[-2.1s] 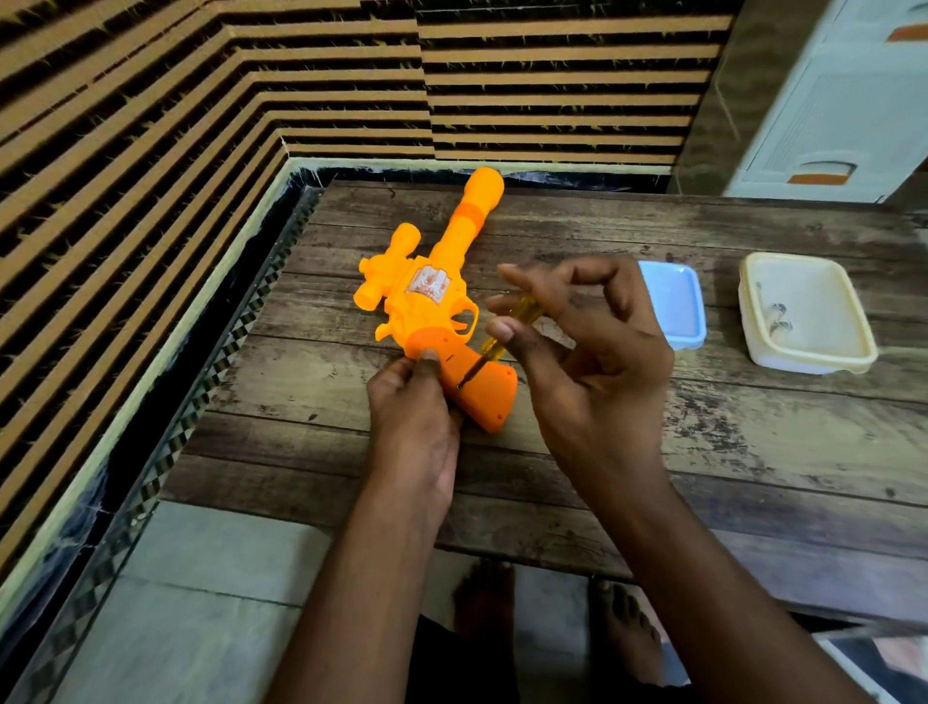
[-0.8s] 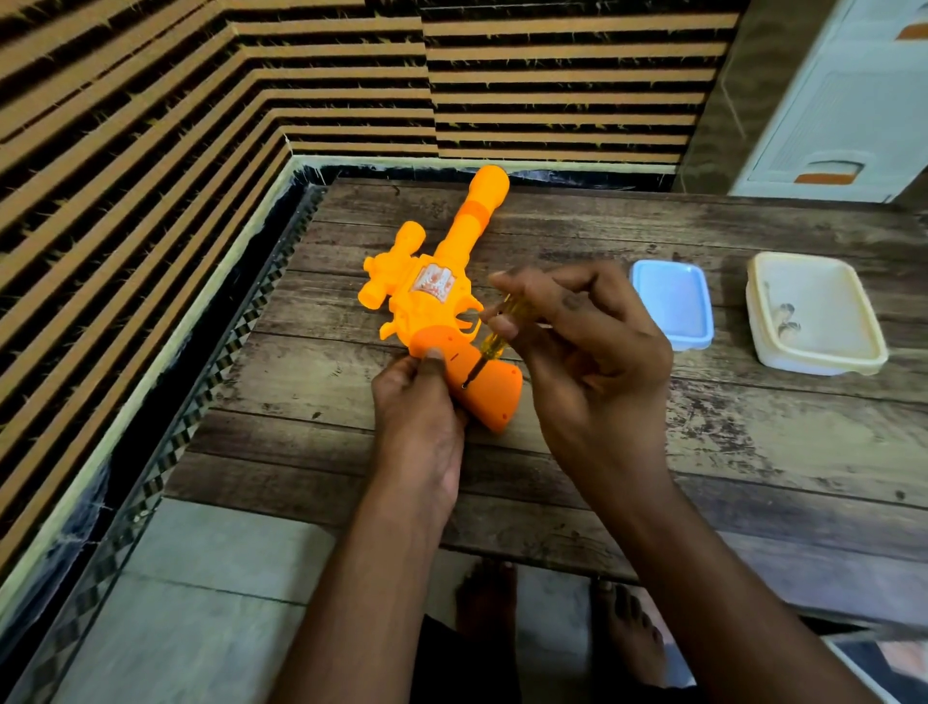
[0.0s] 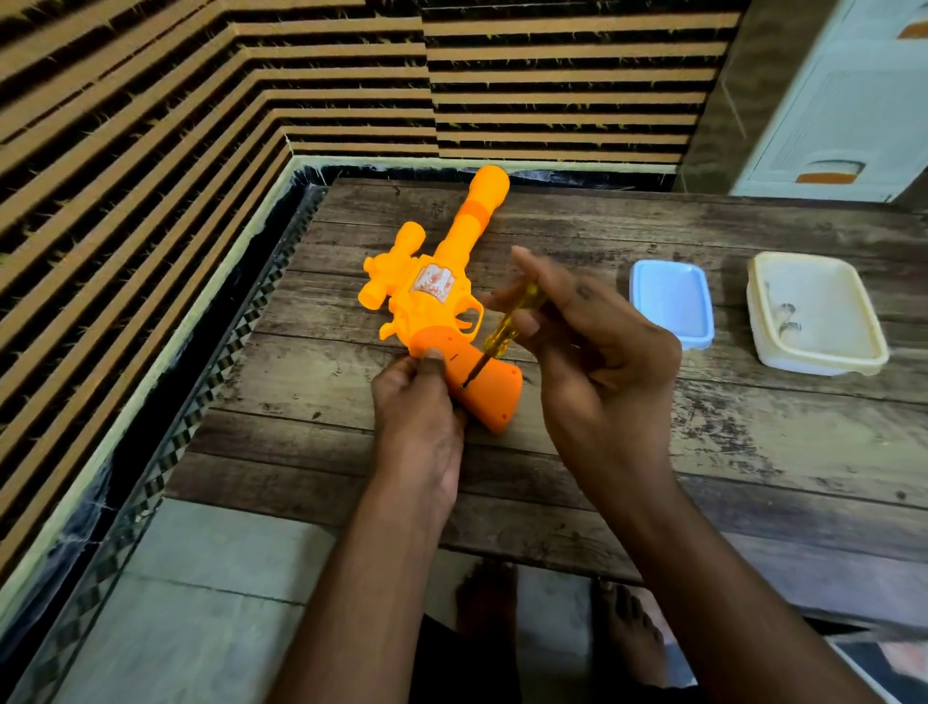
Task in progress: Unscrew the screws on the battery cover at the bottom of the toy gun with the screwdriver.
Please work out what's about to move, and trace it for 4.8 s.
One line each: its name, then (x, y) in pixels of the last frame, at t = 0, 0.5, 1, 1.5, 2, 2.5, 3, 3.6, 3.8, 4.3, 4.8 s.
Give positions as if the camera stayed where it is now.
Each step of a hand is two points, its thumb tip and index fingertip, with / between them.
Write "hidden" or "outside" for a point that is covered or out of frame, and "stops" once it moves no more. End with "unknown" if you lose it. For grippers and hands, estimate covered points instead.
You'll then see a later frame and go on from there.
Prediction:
yellow screwdriver: (500, 335) (507, 333) (512, 333) (482, 333) (473, 338) (474, 329) (472, 337) (476, 341) (478, 333) (474, 337) (484, 332)
right hand: (530, 317)/(525, 264) (534, 308)/(522, 281) (522, 309)/(525, 272) (506, 316)/(487, 257) (479, 308)/(476, 261) (494, 306)/(475, 257) (482, 307)/(471, 272) (483, 310)/(482, 279) (501, 305)/(479, 278) (487, 306)/(475, 274) (513, 303)/(492, 262)

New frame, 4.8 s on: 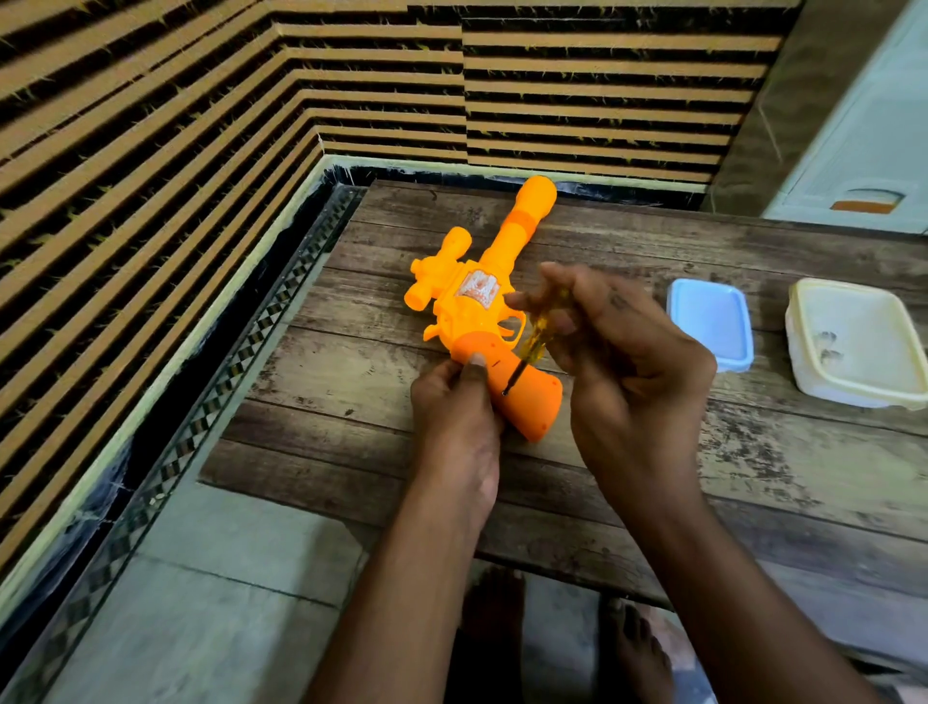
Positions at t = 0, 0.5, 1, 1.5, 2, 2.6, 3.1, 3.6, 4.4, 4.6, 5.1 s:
orange toy gun: (480, 303) (478, 304) (477, 303) (476, 303) (482, 286) (567, 269) (598, 269) (585, 269) (603, 289) (607, 290) (597, 282)
yellow screwdriver: (534, 343) (541, 341) (541, 336) (579, 320) (562, 316) (567, 336) stops
orange battery cover: (529, 390) (529, 390) (529, 390) (529, 390) (515, 376) hidden hidden hidden hidden hidden hidden
left hand: (483, 357)/(501, 343) (478, 359)/(492, 348) (476, 355)/(491, 344) (477, 354)/(490, 350) (477, 344)/(472, 336) (564, 326)/(544, 303) (598, 331)/(577, 307) (584, 336)/(561, 313) (600, 359)/(573, 322) (600, 360)/(576, 318) (601, 349)/(554, 293)
right hand: (562, 315)/(546, 273) (561, 321)/(553, 276) (567, 320)/(551, 279) (594, 326)/(571, 303) (564, 370)/(541, 360) (560, 383)/(564, 349) (579, 391)/(585, 355) (571, 396)/(575, 359) (563, 414)/(565, 396) (562, 411)/(564, 393) (564, 414)/(552, 386)

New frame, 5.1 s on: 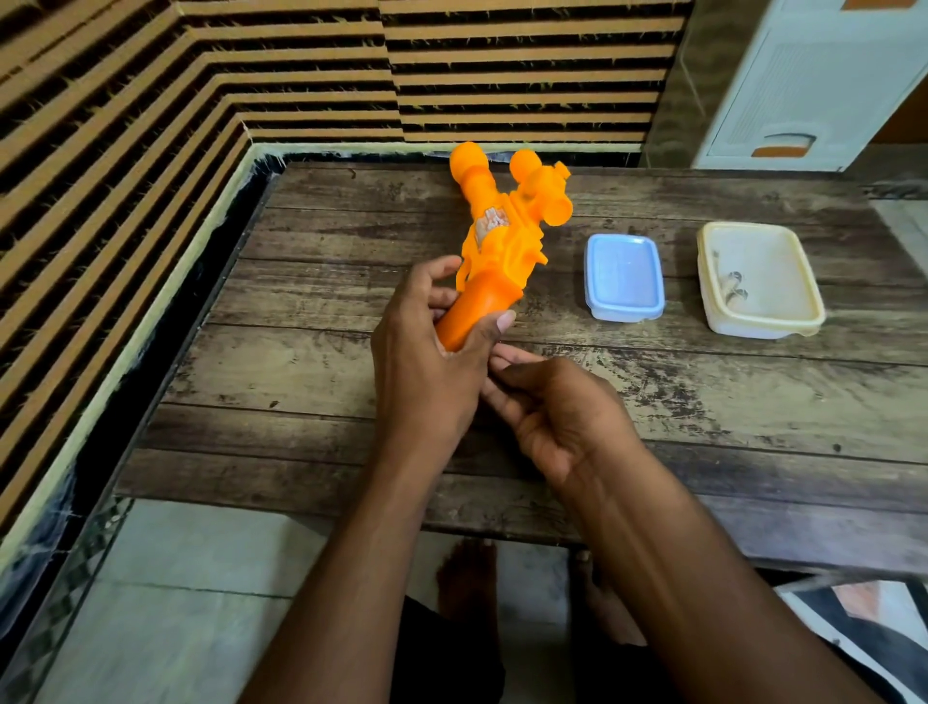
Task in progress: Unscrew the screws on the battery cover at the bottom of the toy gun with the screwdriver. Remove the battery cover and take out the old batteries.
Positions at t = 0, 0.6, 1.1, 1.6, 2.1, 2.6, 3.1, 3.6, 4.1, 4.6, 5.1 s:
orange toy gun: (499, 242) (497, 240) (428, 248) (397, 286) (401, 284) (391, 286) (385, 289) (389, 294) (393, 293) (372, 302) (371, 301)
yellow screwdriver: (484, 301) (484, 301) (484, 301) (484, 301) (484, 301) (484, 301) (484, 301) (484, 301) (484, 301) (483, 301) (507, 301)
orange battery cover: hidden hidden (485, 353) (463, 366) (447, 353) (452, 346) (500, 367) (665, 374) (667, 407) (674, 409) (674, 409)
left hand: (510, 309)/(460, 258) (508, 302)/(470, 271) (445, 298)/(428, 282) (427, 334)/(418, 313) (436, 330)/(438, 317) (436, 329)/(438, 325) (428, 330)/(420, 319) (428, 334)/(416, 322) (433, 330)/(413, 318) (403, 331)/(399, 323) (405, 326)/(399, 320)
right hand: (488, 378)/(474, 352) (492, 367)/(499, 356) (612, 367)/(617, 371) (543, 335)/(553, 345) (486, 427)/(473, 365) (472, 392)/(469, 360) (503, 371)/(492, 346) (664, 381)/(678, 366) (678, 427)/(649, 399) (488, 344)/(474, 311) (540, 308)/(523, 275)

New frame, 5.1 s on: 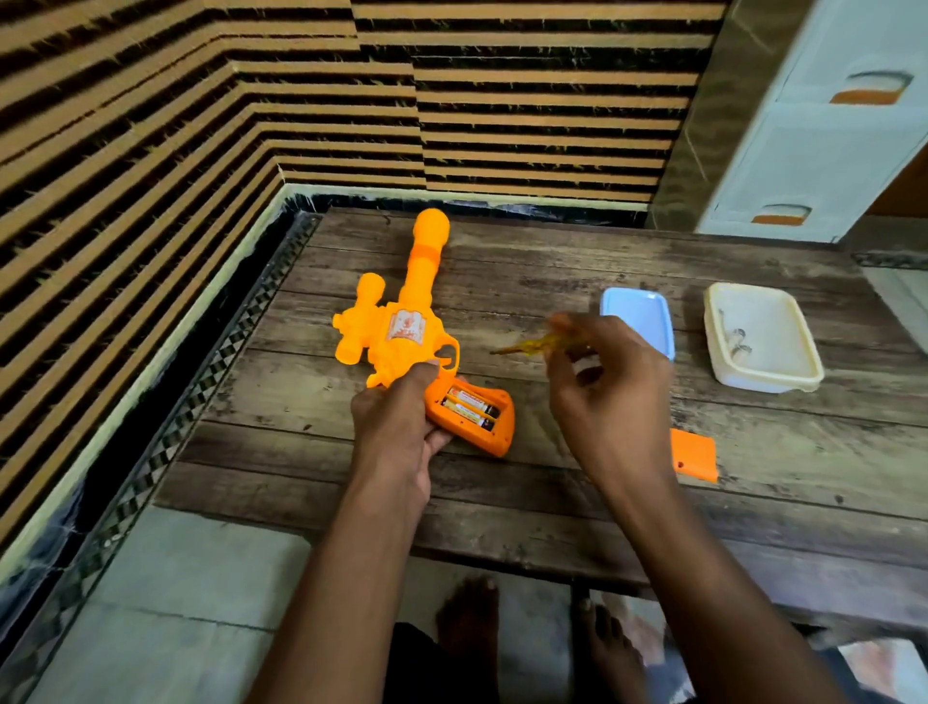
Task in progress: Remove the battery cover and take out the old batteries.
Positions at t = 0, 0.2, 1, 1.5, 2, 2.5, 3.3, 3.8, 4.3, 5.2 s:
yellow screwdriver: (534, 345) (538, 357) (492, 374) (480, 364) (437, 313) (443, 286) (501, 295) (511, 316) (524, 342) (537, 366)
AA battery: (476, 402) (476, 402) (476, 402) (476, 402) (476, 402) (479, 393) (494, 351) (503, 325) stops
left hand: (437, 363)/(432, 357) (437, 360)/(432, 356) (438, 361)/(432, 355) (436, 371)/(432, 359) (406, 353)/(420, 354) (408, 351)/(421, 356) (408, 351)/(417, 359) (411, 350)/(416, 363) stops
right hand: (564, 354)/(550, 323) (585, 366)/(556, 341) (522, 367)/(512, 351) (491, 364)/(479, 349) (446, 299)/(412, 264) (431, 267)/(409, 232) (470, 326)/(476, 332) (514, 324)/(482, 283) (528, 324)/(532, 288) (544, 339)/(550, 329)

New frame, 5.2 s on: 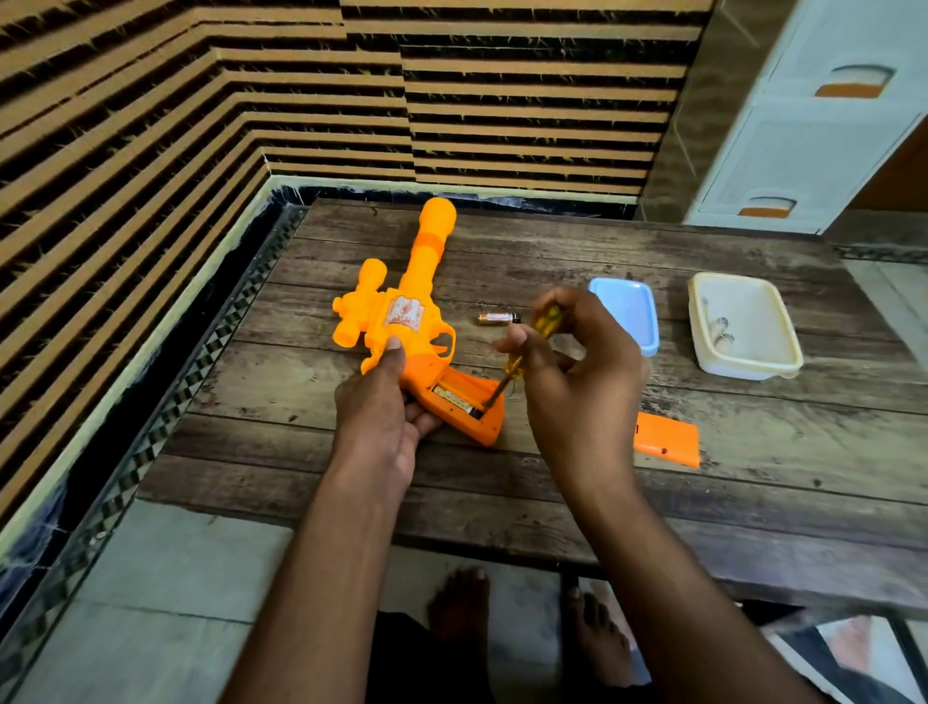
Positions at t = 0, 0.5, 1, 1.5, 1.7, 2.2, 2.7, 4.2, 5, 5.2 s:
orange toy gun: (405, 325) (407, 325) (407, 325) (408, 324) (410, 314) (405, 307) (390, 308) (508, 286) (500, 268) (495, 269)
yellow screwdriver: (522, 356) (554, 341) (502, 330) (502, 287) (482, 298) (460, 272) (444, 290) (467, 277) stops
AA battery: (457, 401) (455, 383) (458, 395) (475, 319) (478, 342) (490, 326) stops
left hand: (400, 339)/(409, 348) (404, 341)/(414, 349) (403, 340)/(415, 349) (404, 338)/(410, 345) (402, 320)/(419, 363) (392, 315)/(400, 382) (380, 317)/(406, 352) (527, 331)/(497, 301) (520, 322)/(493, 303) (516, 315)/(490, 301)
right hand: (529, 329)/(535, 319) (574, 318)/(589, 310) (467, 374)/(467, 353) (475, 322)/(493, 318) (483, 332)/(491, 321) (493, 282)/(456, 263) (475, 292)/(448, 290) (482, 383)/(456, 366) (486, 367)/(464, 338) (475, 391)/(448, 346)

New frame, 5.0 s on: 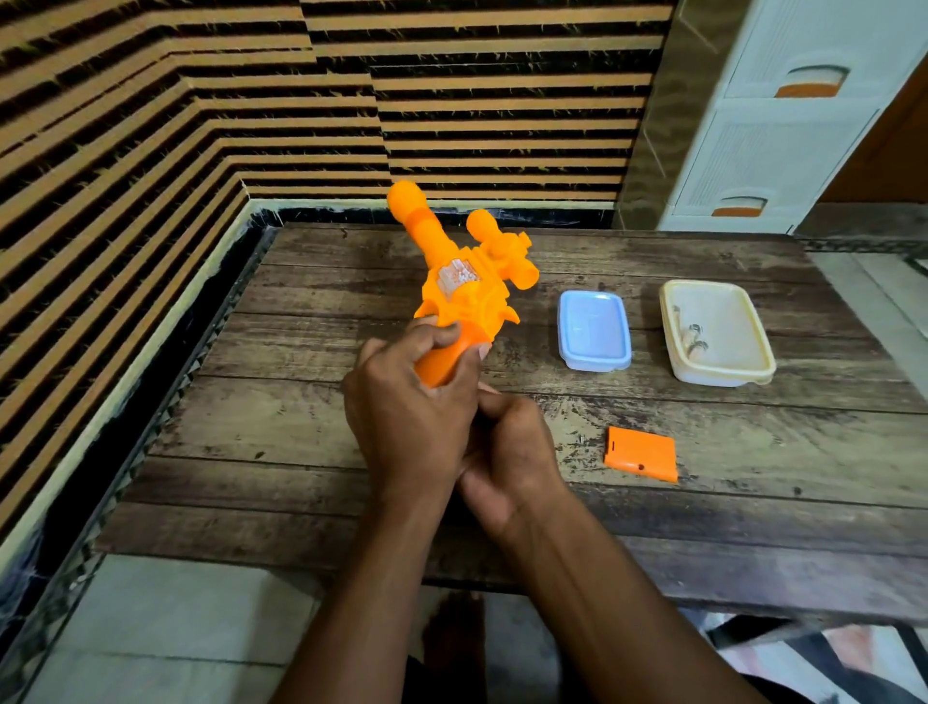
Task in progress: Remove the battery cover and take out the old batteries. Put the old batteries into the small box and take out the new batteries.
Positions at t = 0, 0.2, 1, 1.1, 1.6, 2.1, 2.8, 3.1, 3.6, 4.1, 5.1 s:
orange toy gun: (461, 287) (455, 289) (316, 347) (321, 357) (321, 367) stops
AA battery: hidden hidden (429, 376) (452, 374) (464, 373) hidden hidden hidden hidden hidden (469, 356)
small translucent plastic box: (594, 344) (594, 344) (594, 344) (594, 344) (594, 344) (589, 339) (505, 324) (503, 320) (514, 325) (559, 334) (586, 348)
blue plastic lid: (594, 327) (594, 327) (594, 327) (594, 327) (594, 327) (590, 319) (510, 298) (505, 291) (517, 297) (580, 292) (627, 290)
left hand: (482, 342)/(454, 324) (477, 335)/(451, 323) (342, 382)/(331, 385) (349, 392)/(342, 402) (341, 396)/(306, 415) (517, 335)/(510, 333) (487, 290)/(525, 301) (477, 290)/(504, 292) (482, 285)/(515, 294) (521, 299)/(560, 316) (554, 307)/(540, 338)
right hand: (452, 388)/(426, 361) (441, 414)/(410, 371) (448, 393)/(429, 363) (470, 389)/(457, 367) (477, 383)/(481, 362) (566, 354)/(579, 323) (545, 336)/(537, 307) (537, 330)/(528, 305) (591, 354)/(551, 304) (648, 320)/(629, 290) (688, 302)/(675, 287)

